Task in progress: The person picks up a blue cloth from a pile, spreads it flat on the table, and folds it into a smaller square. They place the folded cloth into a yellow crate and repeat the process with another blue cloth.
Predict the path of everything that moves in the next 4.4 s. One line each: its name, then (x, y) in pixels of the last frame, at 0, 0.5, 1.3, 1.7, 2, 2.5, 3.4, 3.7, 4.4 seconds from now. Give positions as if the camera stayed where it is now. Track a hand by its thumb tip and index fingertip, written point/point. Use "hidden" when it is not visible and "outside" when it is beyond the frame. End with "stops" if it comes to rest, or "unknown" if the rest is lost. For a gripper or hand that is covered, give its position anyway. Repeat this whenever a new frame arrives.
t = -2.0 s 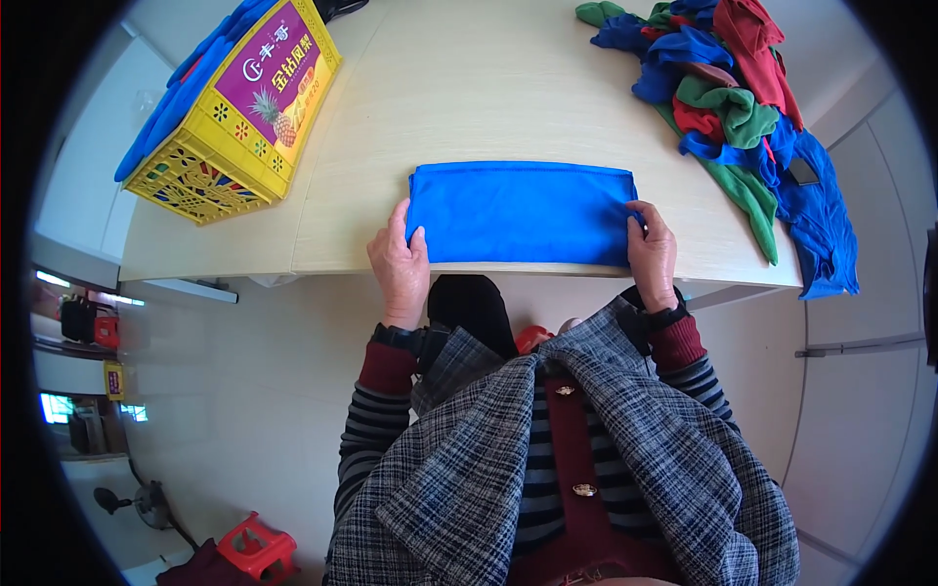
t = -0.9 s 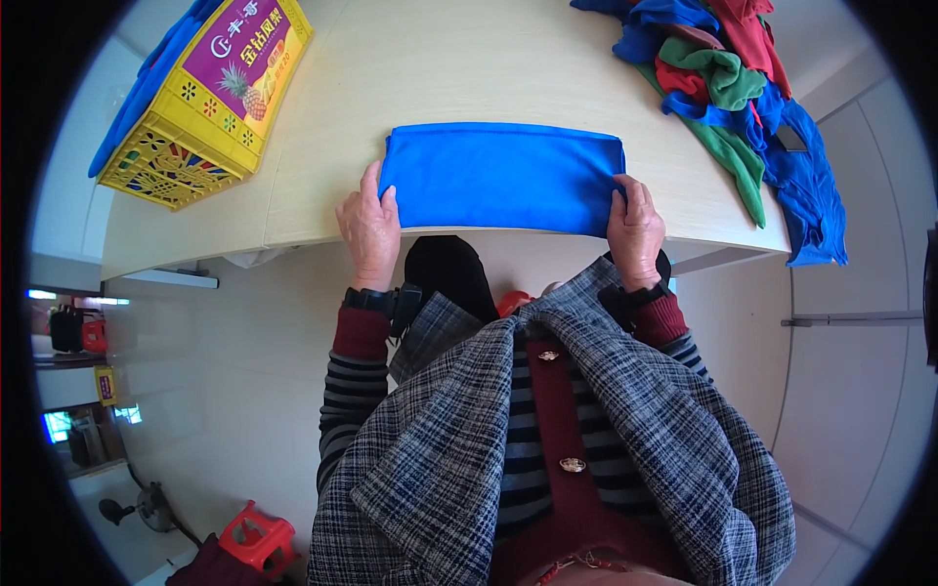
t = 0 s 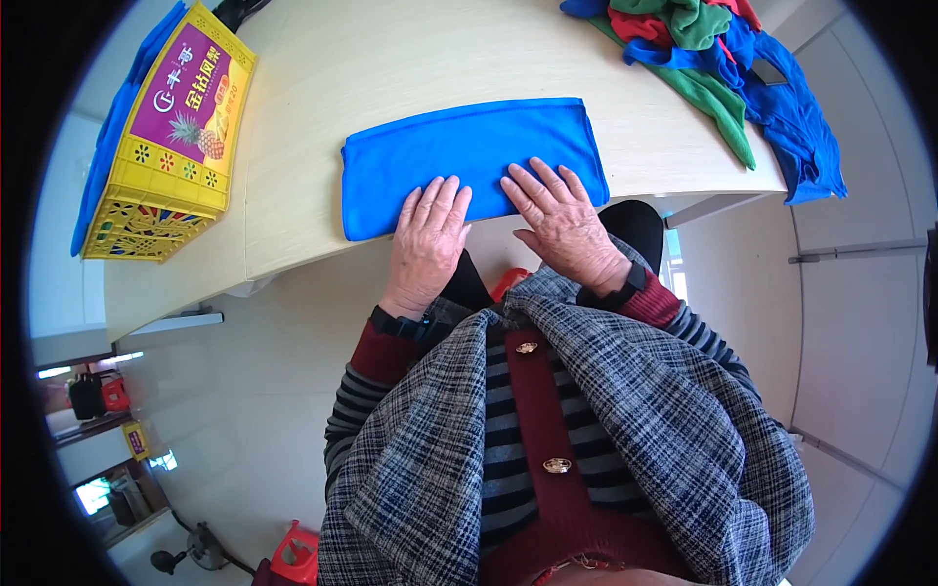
left hand: (464, 228)/(469, 191) (471, 215)/(477, 179) (379, 228)/(367, 195) (465, 180)/(456, 145) (437, 181)/(423, 147) (367, 186)/(347, 159) (377, 166)/(352, 145) (369, 173)/(350, 176) (376, 109)/(348, 67)
right hand: (519, 234)/(504, 180) (524, 226)/(506, 174) (560, 206)/(571, 150) (486, 187)/(495, 140) (506, 170)/(509, 131) (588, 144)/(596, 110) (529, 127)/(539, 93) (501, 153)/(519, 103) (423, 232)/(434, 162)

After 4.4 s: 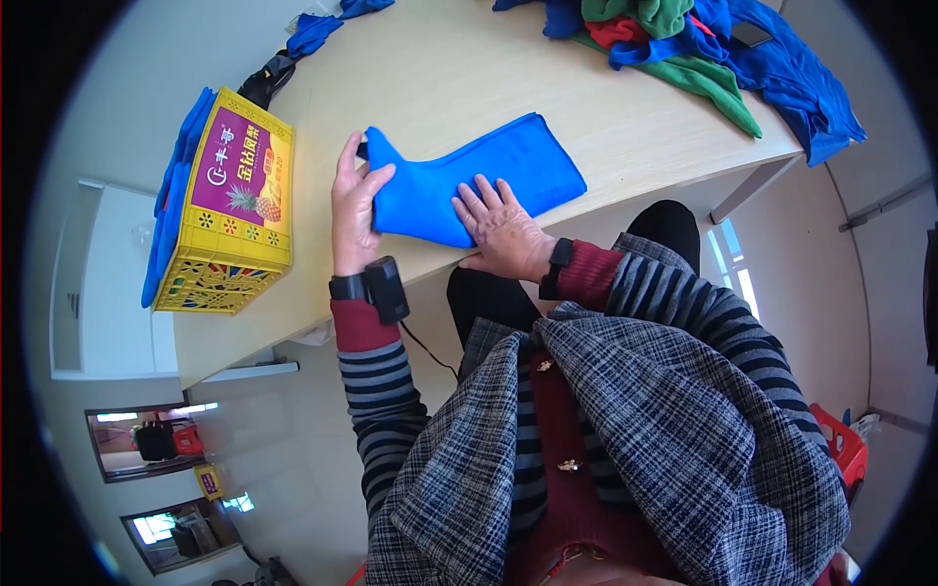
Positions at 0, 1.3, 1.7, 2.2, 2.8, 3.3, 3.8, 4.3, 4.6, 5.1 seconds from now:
blue folded cloth: (472, 186) (514, 168) (518, 164) (484, 173) (513, 162) (525, 163) (510, 171) stops
left hand: (395, 166)/(367, 134) (481, 190)/(467, 163) (497, 204)/(481, 164) (485, 200)/(465, 168) unknown
right hand: (462, 263)/(460, 201) (503, 272)/(484, 228) (454, 210)/(454, 175) (491, 172)/(493, 135) (503, 164)/(489, 134) (551, 150)/(541, 120) (506, 195)/(500, 159) (556, 163)/(552, 122) (532, 208)/(508, 170) (544, 190)/(522, 162)

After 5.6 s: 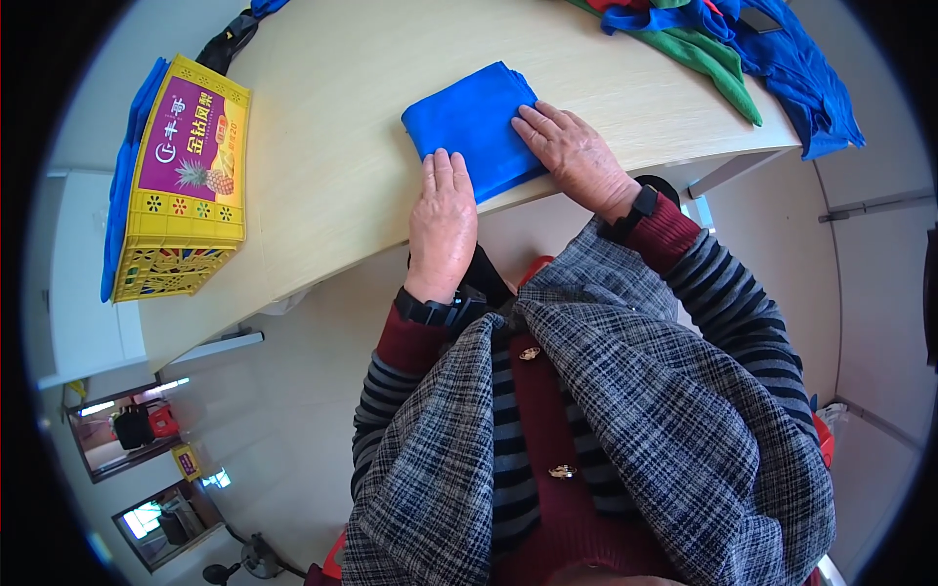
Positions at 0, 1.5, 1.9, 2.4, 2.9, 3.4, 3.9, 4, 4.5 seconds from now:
blue folded cloth: (478, 132) (478, 132) (478, 132) (478, 132) (486, 137) (492, 131) (476, 146) (475, 146) (468, 151)
left hand: (453, 191)/(452, 156) (429, 161)/(414, 132) (418, 163)/(407, 138) (477, 145)/(444, 112) (497, 153)/(465, 119) (502, 150)/(469, 119) (508, 175)/(467, 138) (511, 178)/(469, 139) (504, 191)/(467, 154)
right hand: (545, 148)/(516, 114) (481, 134)/(480, 95) (484, 133)/(483, 95) (492, 133)/(483, 96) (463, 143)/(449, 110) (514, 103)/(506, 74) (499, 111)/(485, 81) (496, 112)/(481, 83) (473, 151)/(453, 126)

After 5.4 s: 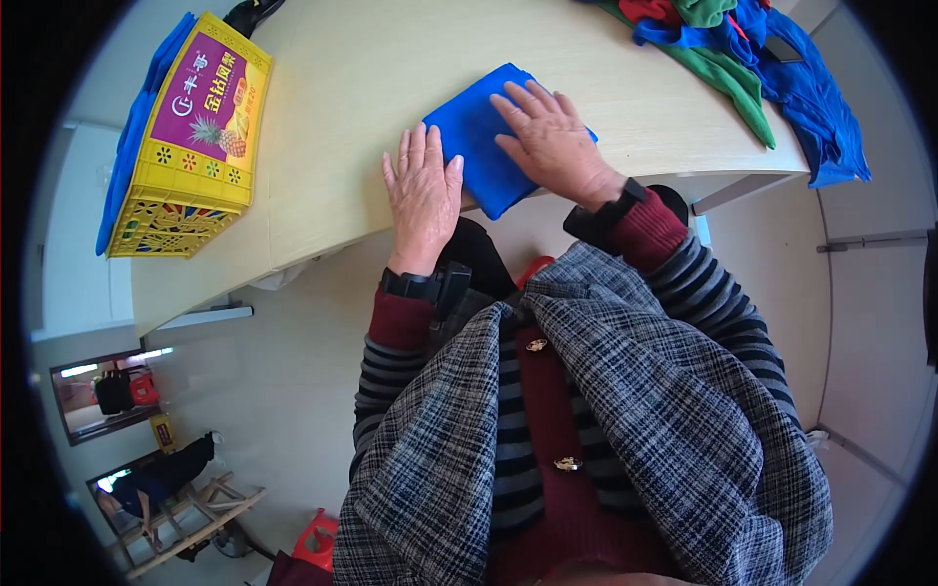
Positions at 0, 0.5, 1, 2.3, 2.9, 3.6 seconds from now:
blue folded cloth: (503, 141) (499, 140) (502, 141) (465, 138) (427, 175) (206, 174)
left hand: (460, 160)/(431, 127) (466, 150)/(445, 118) (495, 164)/(474, 127) (503, 198)/(494, 148) (406, 238)/(411, 232) (171, 182)/(181, 156)
right hand: (498, 137)/(496, 96) (507, 138)/(509, 100) (486, 135)/(484, 101) (529, 147)/(522, 113) (466, 183)/(455, 148) (507, 175)/(493, 152)

